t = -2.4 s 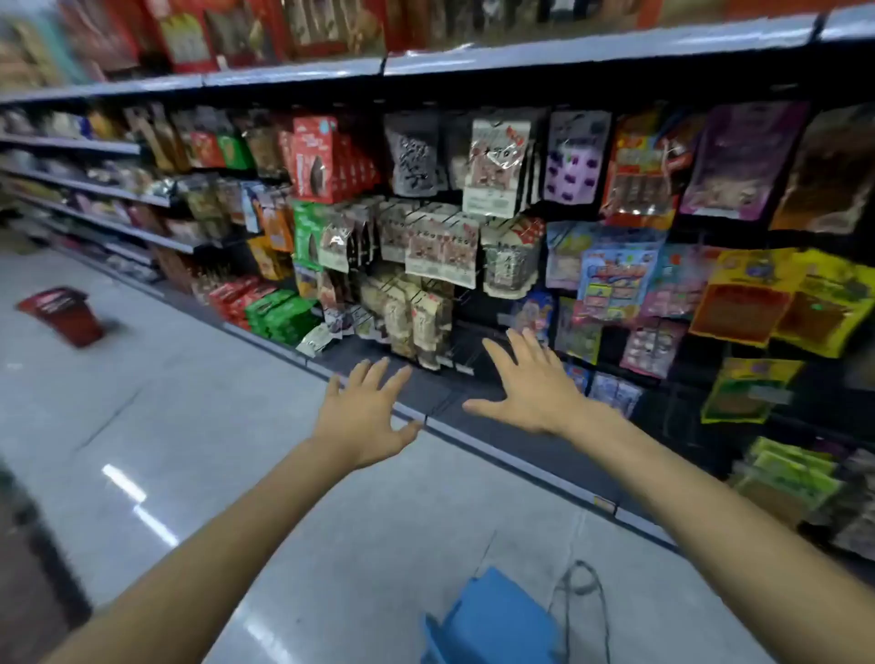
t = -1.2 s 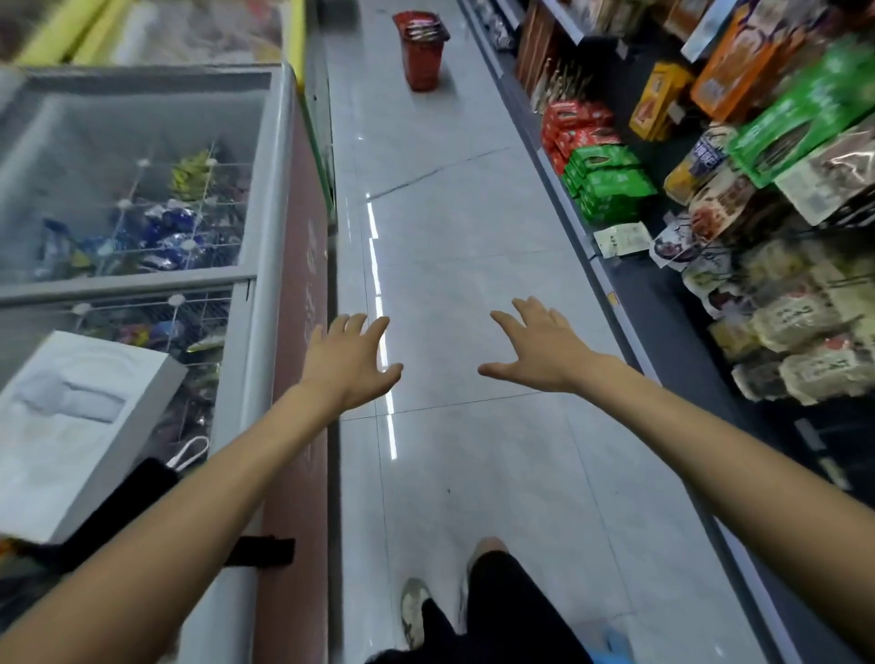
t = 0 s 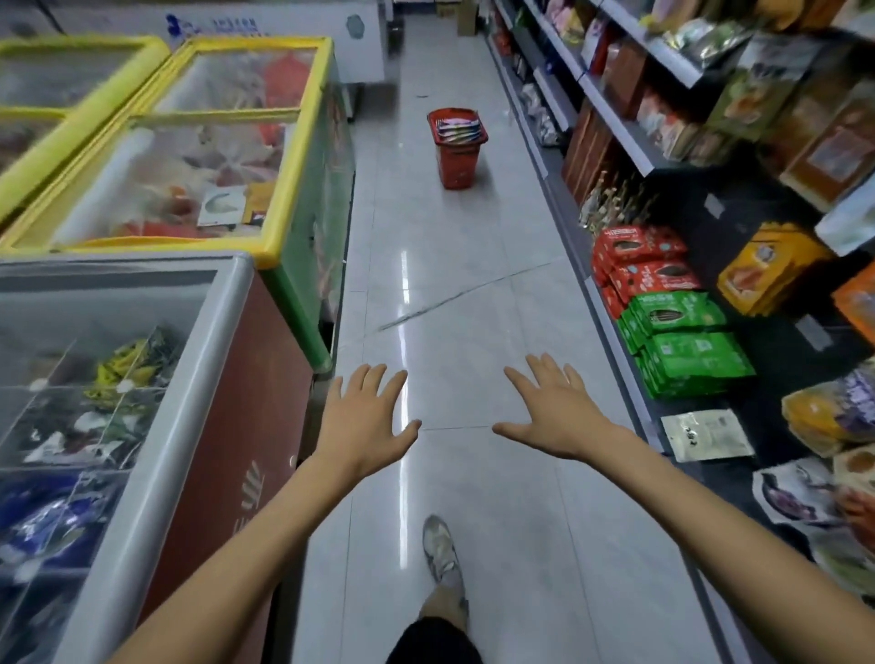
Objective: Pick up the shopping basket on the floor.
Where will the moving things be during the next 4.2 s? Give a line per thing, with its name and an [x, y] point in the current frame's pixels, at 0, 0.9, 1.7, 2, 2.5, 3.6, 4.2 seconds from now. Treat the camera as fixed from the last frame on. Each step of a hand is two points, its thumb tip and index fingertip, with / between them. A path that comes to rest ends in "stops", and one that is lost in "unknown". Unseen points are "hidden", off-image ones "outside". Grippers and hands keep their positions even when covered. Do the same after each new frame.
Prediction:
left hand: [417, 420]/[398, 374] [420, 168]/[407, 149] [420, 81]/[411, 78] [429, 56]/[423, 58] [442, 34]/[437, 36] [440, 30]/[452, 29] [440, 78]/[449, 79]
right hand: [496, 421]/[510, 362] [465, 165]/[479, 147] [453, 83]/[462, 73] [455, 66]/[464, 60] [462, 28]/[470, 39] [450, 39]/[472, 45] [445, 86]/[463, 94]

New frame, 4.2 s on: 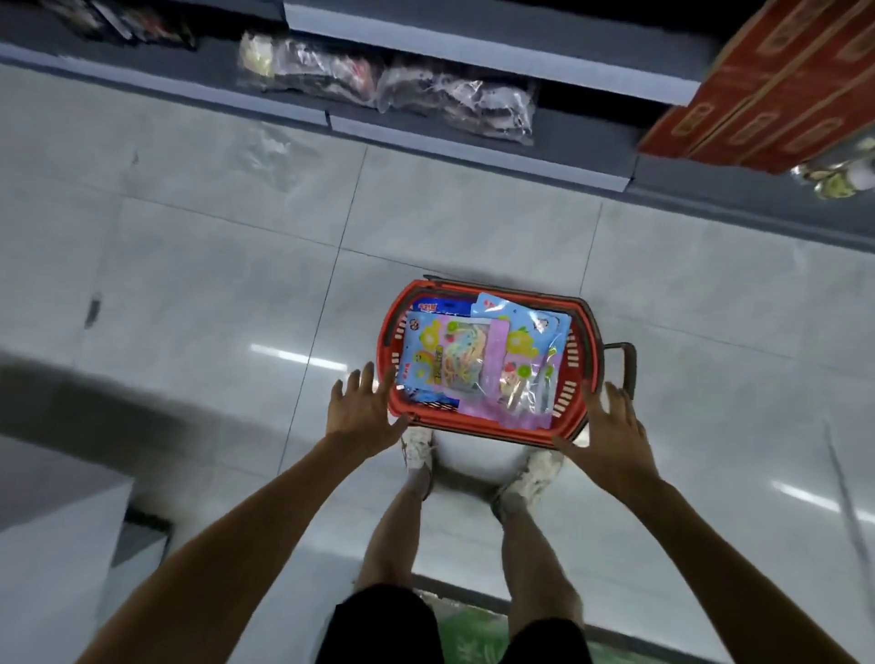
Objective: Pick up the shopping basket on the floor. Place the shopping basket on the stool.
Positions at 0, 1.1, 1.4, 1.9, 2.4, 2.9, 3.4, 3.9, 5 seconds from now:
red shopping basket: [489, 361] [486, 372] [529, 395] [868, 501] outside outside hidden hidden hidden
left hand: [414, 411]/[389, 362] [390, 342]/[376, 337] [413, 337]/[395, 324] [812, 302]/[807, 251] outside unknown
right hand: [549, 439]/[587, 381] [588, 385]/[601, 384] [669, 435]/[688, 441] outside unknown

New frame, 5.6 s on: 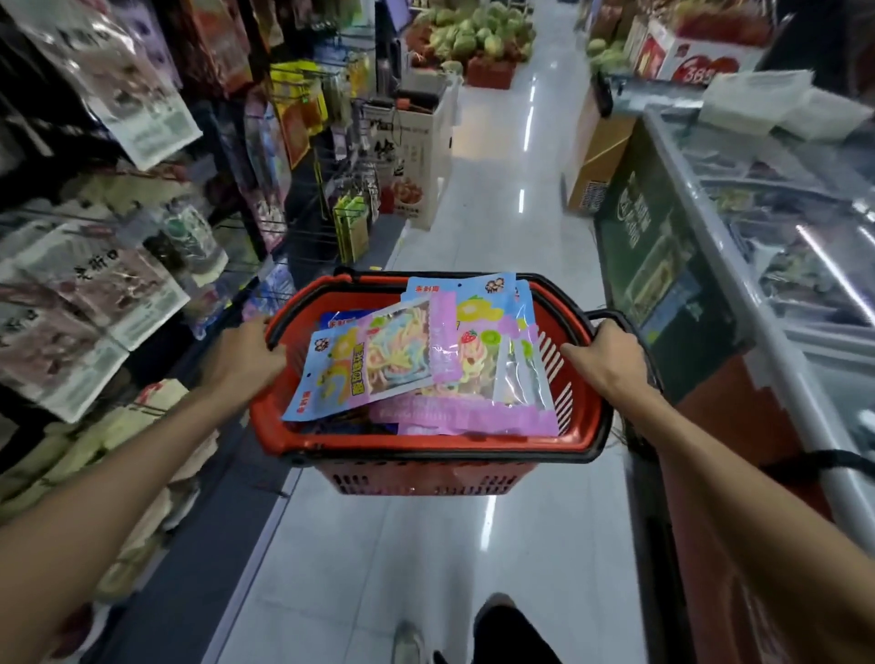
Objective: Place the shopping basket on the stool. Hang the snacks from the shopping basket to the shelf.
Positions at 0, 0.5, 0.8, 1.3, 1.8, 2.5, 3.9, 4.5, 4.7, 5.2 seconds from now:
red shopping basket: [431, 376] [439, 252] [419, 227] [381, 215] [383, 235] [391, 307] [389, 319] stops
left hand: [286, 344]/[278, 339] [331, 247]/[316, 240] [322, 243]/[300, 235] [306, 246]/[285, 246] [335, 270]/[325, 279] [369, 343]/[369, 349] [359, 317]/[344, 312] [374, 323]/[361, 317] [379, 329]/[365, 323] [377, 362]/[359, 351]
right hand: [563, 345]/[586, 352] [524, 216]/[538, 227] [482, 180]/[495, 188] [415, 159]/[428, 164] [396, 189]/[407, 190] [394, 270]/[400, 269] [380, 308]/[368, 304] [388, 300]/[375, 294] [395, 292]/[381, 290] [405, 294]/[391, 288]

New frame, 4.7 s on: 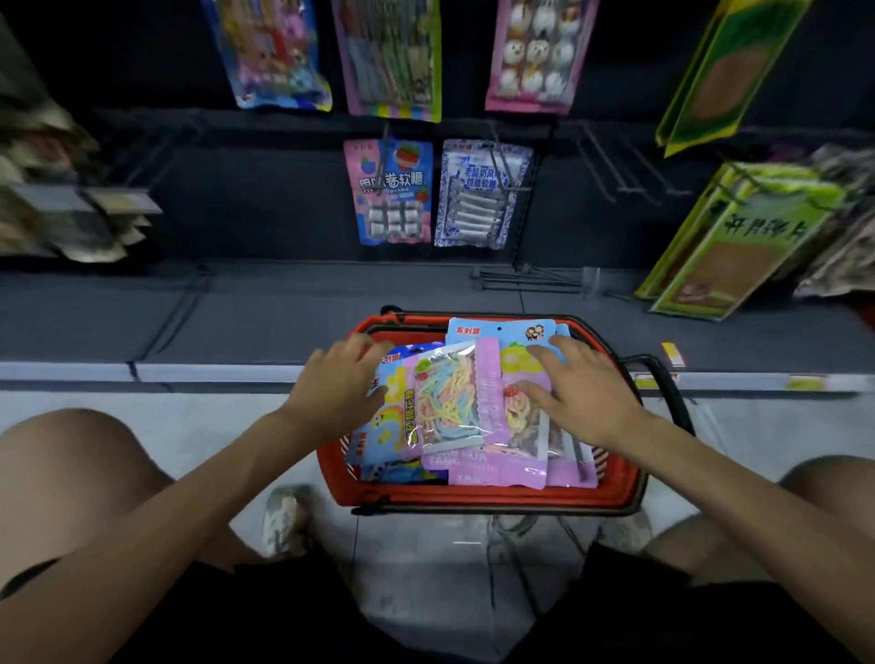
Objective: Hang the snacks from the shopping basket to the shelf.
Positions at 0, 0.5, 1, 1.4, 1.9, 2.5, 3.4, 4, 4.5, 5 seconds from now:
red shopping basket: [481, 412] [479, 414] [468, 401] [459, 395] [454, 398] [454, 398] [454, 398] [454, 398] hidden hidden
blue and pink marshmallow packet: [431, 400] [431, 400] [431, 400] [431, 400] [415, 382] [406, 394] [354, 183] outside outside outside
left hand: [388, 387]/[390, 342] [345, 426]/[359, 374] [335, 387]/[341, 353] [350, 382]/[342, 354] [407, 378]/[402, 342] [408, 349]/[404, 340] [341, 252]/[349, 243] outside outside outside
right hand: [522, 381]/[533, 348] [602, 434]/[596, 389] [594, 403]/[584, 366] [580, 391]/[575, 367] [559, 373]/[550, 354] [424, 367]/[432, 318] [424, 234]/[429, 206] outside outside outside

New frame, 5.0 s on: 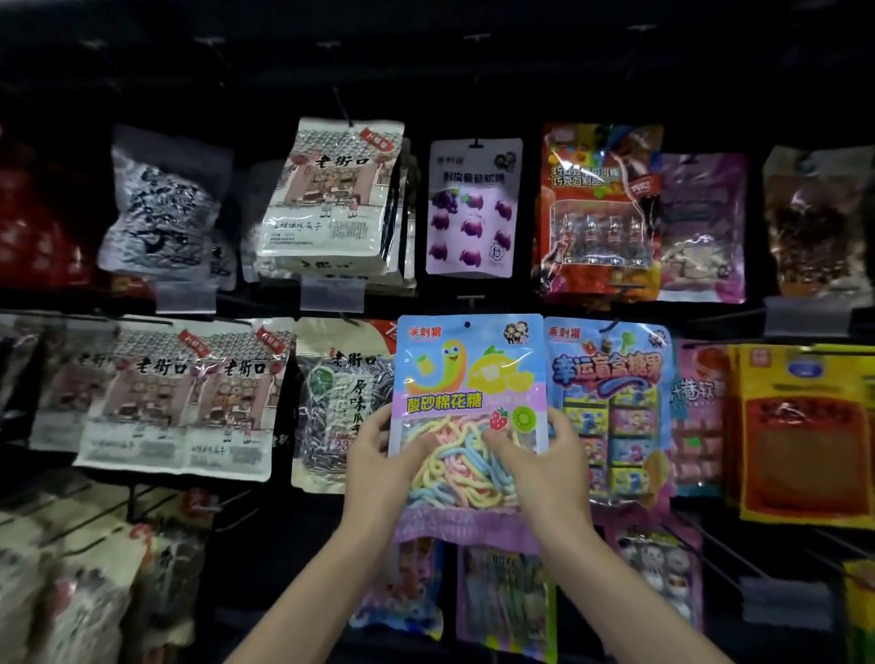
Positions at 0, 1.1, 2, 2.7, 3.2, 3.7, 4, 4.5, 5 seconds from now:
blue and pink marshmallow packet: [469, 430] [468, 424] [471, 406] [469, 404] [473, 402] [461, 408] stops
left hand: [438, 434]/[414, 406] [439, 415]/[414, 382] [442, 406]/[441, 392] [450, 409]/[444, 397] [461, 416]/[439, 377] [438, 443]/[432, 409] [461, 505]/[450, 449] outside outside
right hand: [492, 421]/[534, 392] [488, 411]/[537, 392] [499, 410]/[503, 393] [497, 422]/[494, 407] [485, 435]/[512, 396] [466, 430]/[484, 379] [476, 505]/[493, 411] outside outside

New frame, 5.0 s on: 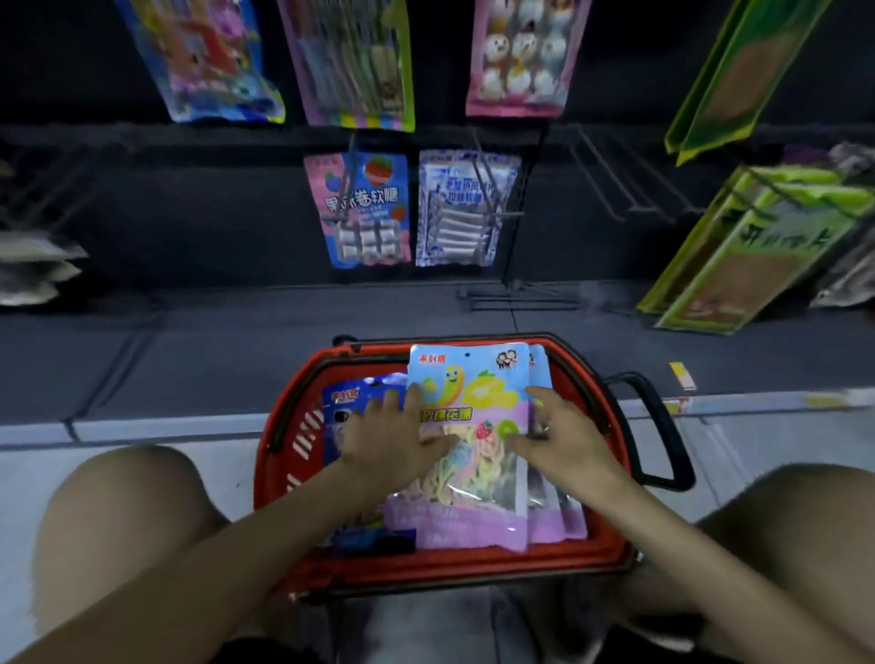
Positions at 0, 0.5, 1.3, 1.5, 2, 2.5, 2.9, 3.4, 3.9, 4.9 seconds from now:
blue and pink marshmallow packet: [468, 445] [473, 420] [429, 303] [366, 221] hidden hidden hidden hidden hidden outside
left hand: [459, 436]/[413, 387] [443, 406]/[408, 368] [403, 357]/[402, 343] [360, 291]/[357, 275] outside unknown
right hand: [503, 439]/[517, 400] [493, 433]/[498, 419] [482, 334]/[493, 313] [429, 268]/[454, 222] outside unknown

